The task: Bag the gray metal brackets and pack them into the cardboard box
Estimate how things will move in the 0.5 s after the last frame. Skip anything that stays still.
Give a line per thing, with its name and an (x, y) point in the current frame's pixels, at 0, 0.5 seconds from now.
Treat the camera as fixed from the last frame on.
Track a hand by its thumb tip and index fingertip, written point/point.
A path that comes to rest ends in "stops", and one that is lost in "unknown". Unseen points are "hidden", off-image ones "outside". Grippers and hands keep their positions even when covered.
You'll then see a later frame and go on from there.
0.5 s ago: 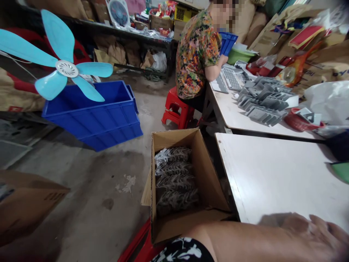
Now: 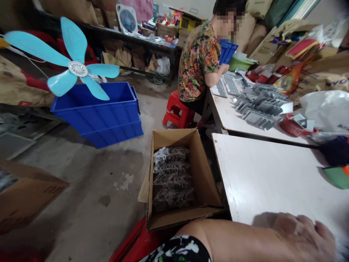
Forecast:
left hand: outside/(328, 240) (264, 220)/(266, 187)

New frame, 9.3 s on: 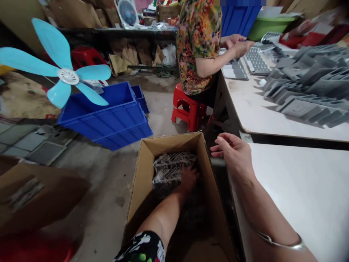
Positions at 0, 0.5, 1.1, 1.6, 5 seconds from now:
clear plastic bag of gray metal brackets: (173, 175) (174, 175) (182, 177) (178, 176) (176, 178)
left hand: (199, 177)/(200, 176) (200, 177)/(201, 177) (176, 171)/(174, 163) (171, 175)/(165, 171) (164, 175)/(160, 176)
right hand: (218, 137)/(218, 136) (218, 137)/(218, 136) (196, 150)/(195, 152) (179, 176)/(181, 172) (179, 180)/(182, 177)

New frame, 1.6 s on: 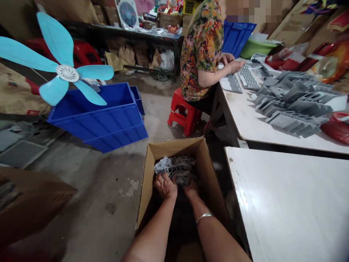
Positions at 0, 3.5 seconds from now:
left hand: (172, 177)/(166, 174) (164, 178)/(160, 179)

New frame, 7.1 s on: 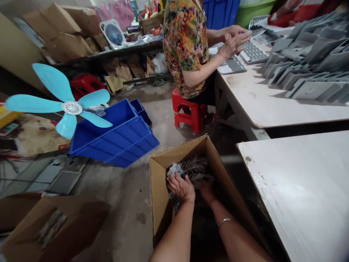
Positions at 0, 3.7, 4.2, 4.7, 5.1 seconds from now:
clear plastic bag of gray metal brackets: (192, 182) (200, 188) (199, 186) (198, 185) (197, 184)
left hand: (185, 176)/(176, 173) (188, 195)/(182, 195) unknown
right hand: (197, 177)/(199, 175) (222, 171)/(221, 166) (219, 170)/(221, 164) stops

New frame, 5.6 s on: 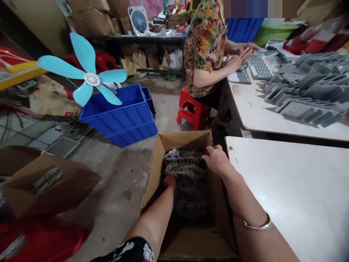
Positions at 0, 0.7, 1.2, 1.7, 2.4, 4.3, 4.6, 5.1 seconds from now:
left hand: (174, 172)/(172, 174) (175, 173)/(173, 167) (192, 182)/(196, 169) (200, 176)/(205, 173) (198, 179)/(204, 165) outside unknown

